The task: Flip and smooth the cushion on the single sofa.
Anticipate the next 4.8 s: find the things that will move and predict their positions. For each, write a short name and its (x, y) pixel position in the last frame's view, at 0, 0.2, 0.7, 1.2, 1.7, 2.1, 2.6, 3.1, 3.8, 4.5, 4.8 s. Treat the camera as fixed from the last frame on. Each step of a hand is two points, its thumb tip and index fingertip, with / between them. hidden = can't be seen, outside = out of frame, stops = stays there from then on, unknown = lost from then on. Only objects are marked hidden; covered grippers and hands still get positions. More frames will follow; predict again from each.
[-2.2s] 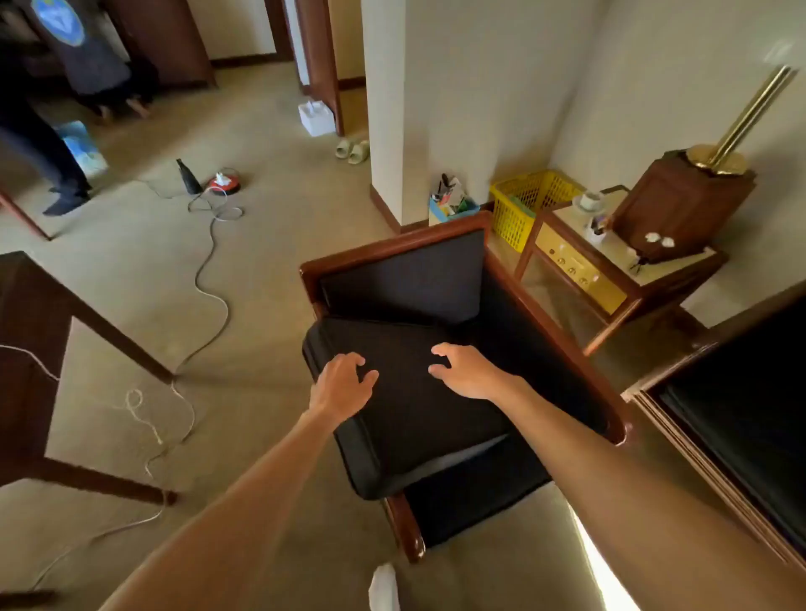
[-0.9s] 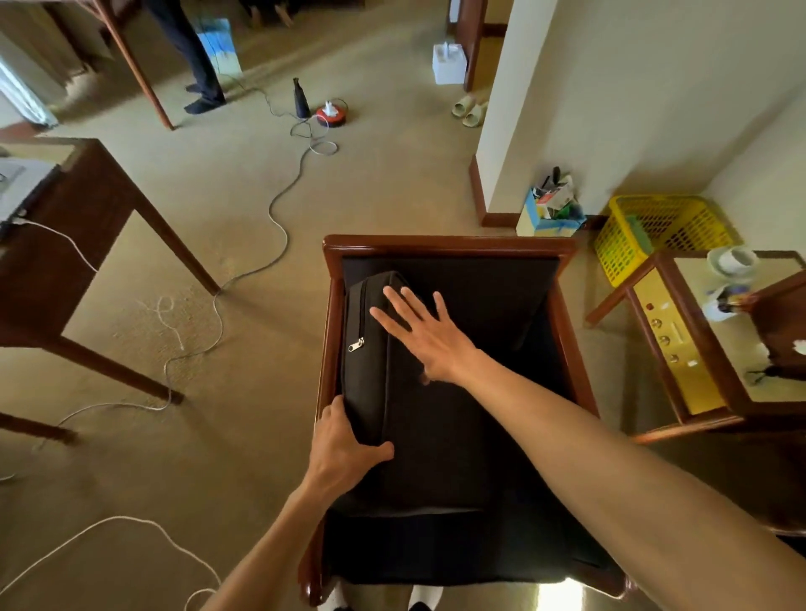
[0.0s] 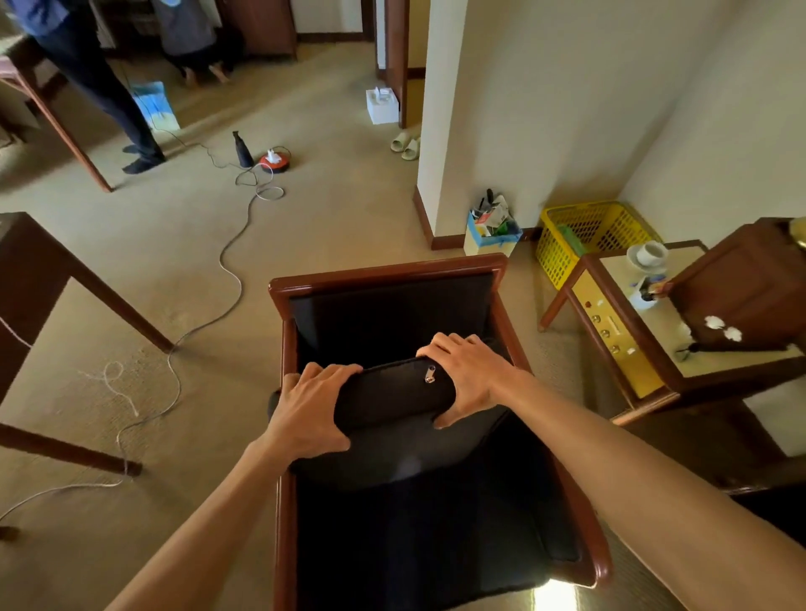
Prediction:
black zippered back cushion: (390, 422) (394, 423) (415, 413) (444, 412) (448, 383) (452, 402) (437, 396) (419, 380) (422, 382) (415, 373) (418, 355)
left hand: (350, 440)/(360, 361) (328, 457)/(318, 366) (362, 415)/(353, 339) (433, 407)/(422, 327) (419, 396)/(383, 329) (485, 411)/(463, 349) (400, 448)/(382, 379) (381, 412)/(376, 351) (394, 409)/(394, 357) (373, 404)/(380, 347) (379, 388)/(387, 336)
right hand: (433, 426)/(419, 353) (444, 426)/(431, 352) (503, 422)/(487, 347) (482, 430)/(471, 347) (489, 387)/(477, 319) (535, 414)/(516, 334) (449, 420)/(429, 352) (465, 384)/(449, 335) (476, 406)/(459, 353) (462, 395)/(452, 345) (466, 368)/(461, 328)

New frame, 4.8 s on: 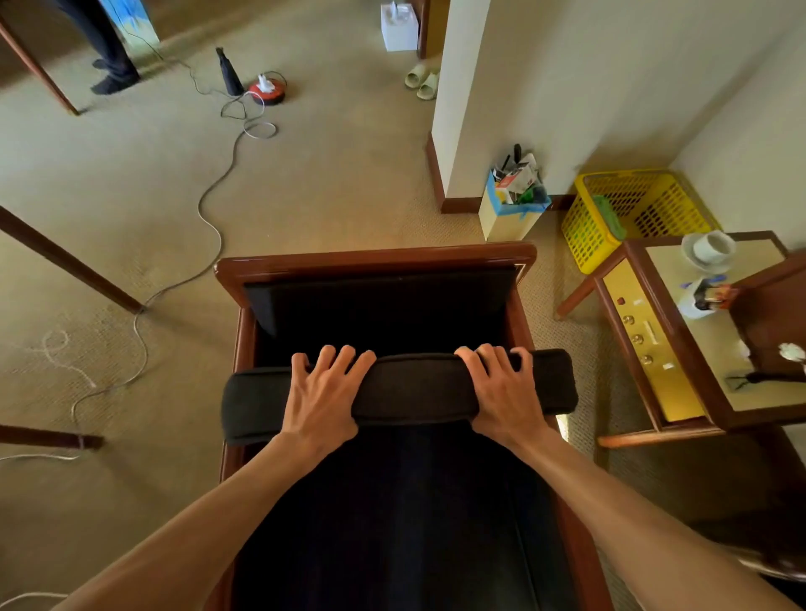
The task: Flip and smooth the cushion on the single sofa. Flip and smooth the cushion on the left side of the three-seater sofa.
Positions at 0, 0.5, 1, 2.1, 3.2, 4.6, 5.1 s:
black zippered back cushion: (401, 393) (390, 366) (385, 338) (387, 335) (380, 359) hidden hidden
left hand: (344, 433)/(361, 361) (336, 400)/(352, 321) (330, 347)/(346, 289) (298, 357)/(316, 281) (340, 283)/(334, 257) unknown
right hand: (466, 410)/(464, 354) (447, 393)/(446, 321) (447, 337)/(439, 277) (447, 341)/(448, 280) (460, 297)/(464, 239) unknown

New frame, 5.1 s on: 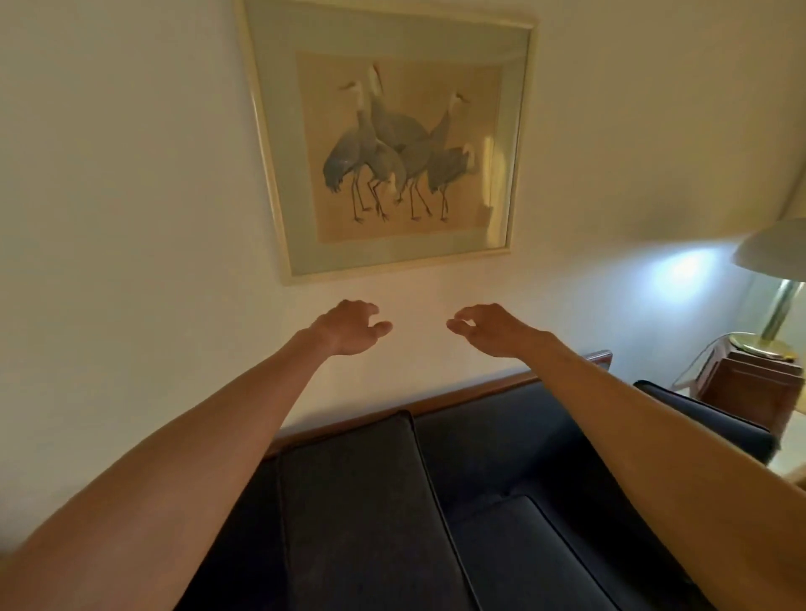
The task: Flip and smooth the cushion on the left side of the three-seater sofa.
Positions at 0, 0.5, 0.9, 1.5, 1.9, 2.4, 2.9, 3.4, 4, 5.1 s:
black zippered back cushion: (363, 523) (363, 523) (372, 541) (371, 556) (355, 569) (322, 556) (333, 559) (321, 566) outside (254, 599)
left hand: (390, 320)/(374, 306) (379, 427)/(372, 420) (396, 430)/(386, 414) (397, 439)/(375, 419) (368, 447)/(349, 426) (283, 484)/(260, 450) (285, 498)/(325, 446) (261, 509)/(290, 461) outside/(169, 564) (167, 597)/(175, 534)
right hand: (448, 320)/(456, 317) (435, 418)/(440, 421) (412, 479)/(432, 463) (401, 515)/(418, 493) (377, 535)/(398, 500) (325, 551)/(346, 494) (324, 540)/(351, 489) (330, 570)/(352, 512) (268, 603)/(266, 540) (265, 556)/(259, 500)

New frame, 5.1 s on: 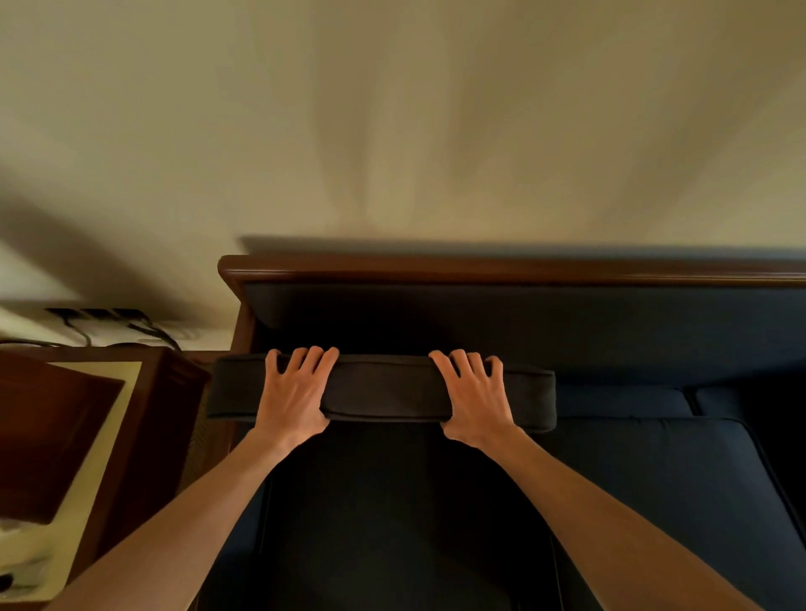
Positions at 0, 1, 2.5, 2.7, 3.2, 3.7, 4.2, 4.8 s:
black zippered back cushion: (382, 391) (381, 350) (356, 321) stops
black zippered back cushion: (674, 517) (674, 517) (674, 517) (674, 517) (674, 517) (700, 528) (752, 482) (745, 425)
left hand: (323, 432)/(327, 360) (345, 351)/(344, 275) (752, 522)/(720, 474) (801, 591)/(771, 550) outside/(711, 584) outside/(734, 580) (765, 524)/(768, 442) (707, 459)/(721, 385)
right hand: (439, 427)/(435, 353) (443, 338)/(442, 287) outside/(789, 474) outside (765, 599)/outside outside/(775, 606) outside outside

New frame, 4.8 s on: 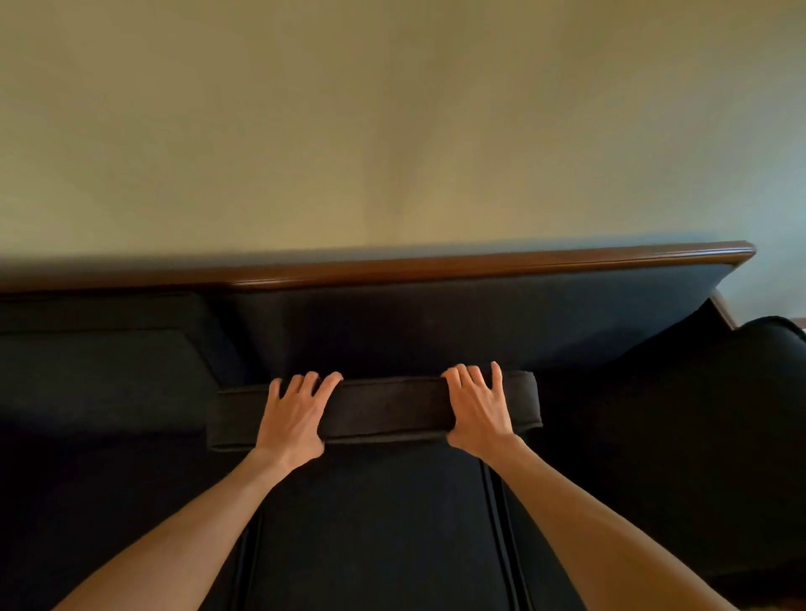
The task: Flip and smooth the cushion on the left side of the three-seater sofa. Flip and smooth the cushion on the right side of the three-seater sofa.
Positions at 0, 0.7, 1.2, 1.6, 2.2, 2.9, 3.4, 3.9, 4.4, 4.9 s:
black zippered back cushion: (375, 411) (363, 368) (361, 349) stops
black zippered back cushion: (705, 447) (705, 447) (705, 447) (705, 447) (705, 447) (705, 447) (686, 454) (689, 458) (646, 419) (624, 416)
left hand: (323, 447)/(337, 372) (303, 368)/(319, 312) (317, 331)/(308, 284) (311, 320)/(307, 284) (481, 272)/(477, 266) outside outside outside outside outside
right hand: (452, 435)/(445, 376) (419, 367)/(413, 309) (421, 322)/(414, 279) (422, 320)/(412, 276) (537, 286)/(535, 262) outside outside outside outside outside

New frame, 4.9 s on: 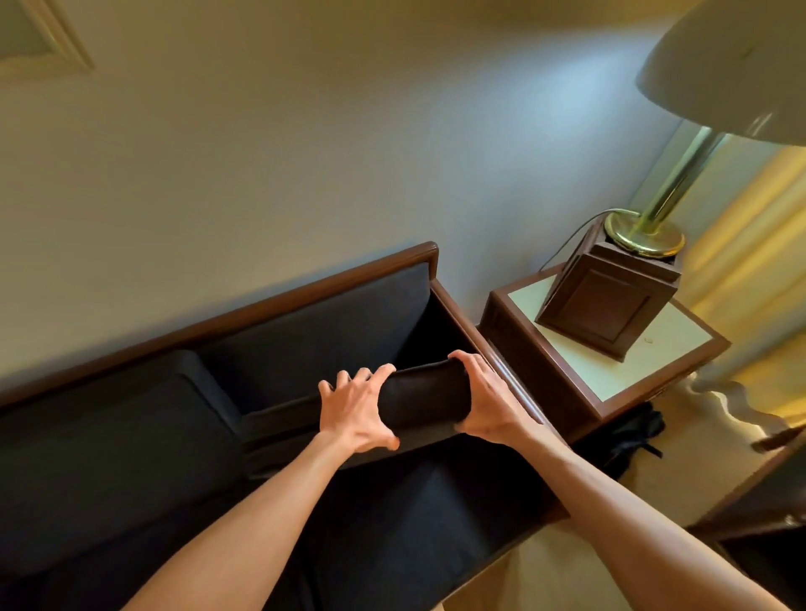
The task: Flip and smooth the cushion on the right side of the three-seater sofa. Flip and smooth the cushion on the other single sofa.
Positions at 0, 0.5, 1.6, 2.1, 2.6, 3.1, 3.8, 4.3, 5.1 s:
black zippered back cushion: (365, 422) (373, 436) (387, 450) (374, 422) (354, 368) (342, 351) (344, 346) (341, 356) hidden
left hand: (399, 446)/(392, 367) (344, 457)/(326, 374) (298, 517)/(282, 441) (312, 443)/(306, 383) (305, 381)/(302, 332) (294, 352)/(294, 316) (296, 351)/(293, 319) (307, 194)/(293, 185) unknown
right hand: (448, 425)/(450, 353) (388, 423)/(384, 338) (361, 476)/(356, 411) (407, 401)/(379, 355) (389, 348)/(364, 310) (386, 325)/(378, 296) (383, 314)/(372, 290) (398, 191)/(400, 169) unknown

